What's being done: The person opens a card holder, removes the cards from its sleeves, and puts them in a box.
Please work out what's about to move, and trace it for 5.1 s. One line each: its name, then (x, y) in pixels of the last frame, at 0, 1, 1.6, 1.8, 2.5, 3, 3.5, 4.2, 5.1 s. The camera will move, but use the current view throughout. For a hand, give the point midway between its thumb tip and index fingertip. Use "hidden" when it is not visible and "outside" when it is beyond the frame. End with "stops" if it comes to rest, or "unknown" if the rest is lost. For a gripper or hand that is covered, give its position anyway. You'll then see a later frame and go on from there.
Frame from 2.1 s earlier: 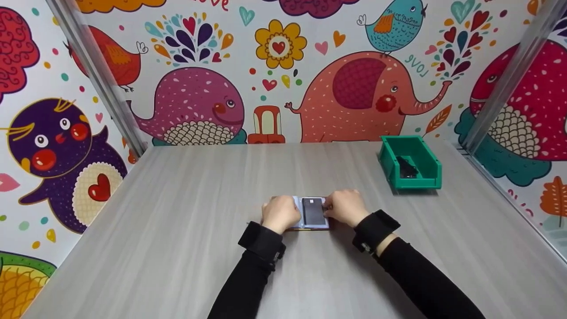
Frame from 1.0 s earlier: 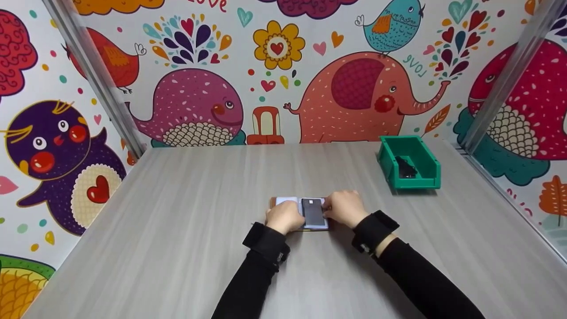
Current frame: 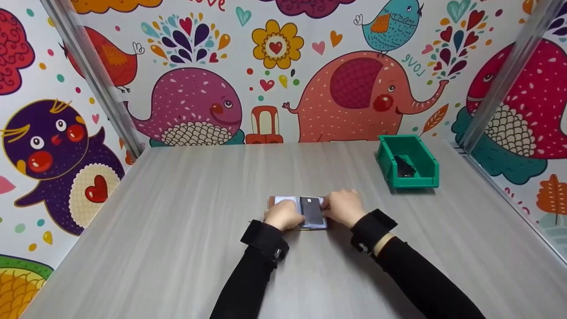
black chip card: (311, 211) (301, 210) (297, 209) (296, 208) (295, 204) (299, 198) (305, 196) (308, 197) (312, 193)
left hand: (298, 222) (289, 222) (287, 221) (285, 220) (282, 217) (283, 213) (288, 211) (292, 212) (297, 211)

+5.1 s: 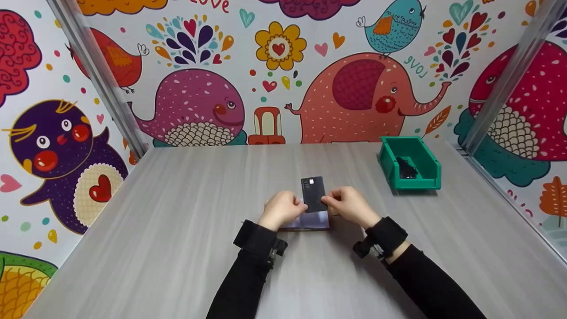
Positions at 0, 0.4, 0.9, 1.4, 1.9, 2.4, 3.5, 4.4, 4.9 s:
black chip card: (314, 194) (331, 185) (366, 175) (391, 168) (410, 160) (418, 158) (406, 170) stops
left hand: (299, 212) (288, 208) (274, 215) stops
right hand: (326, 207) (343, 198) (376, 187) (402, 180) (421, 171) (428, 169) (423, 165) (402, 166) (368, 177)

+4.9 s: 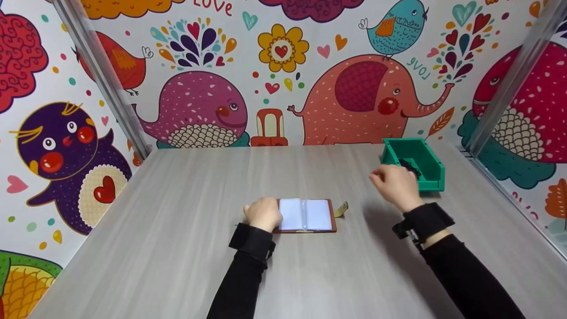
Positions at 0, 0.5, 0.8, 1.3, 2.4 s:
right hand: (371, 179) (340, 198) (330, 204) (326, 209) unknown

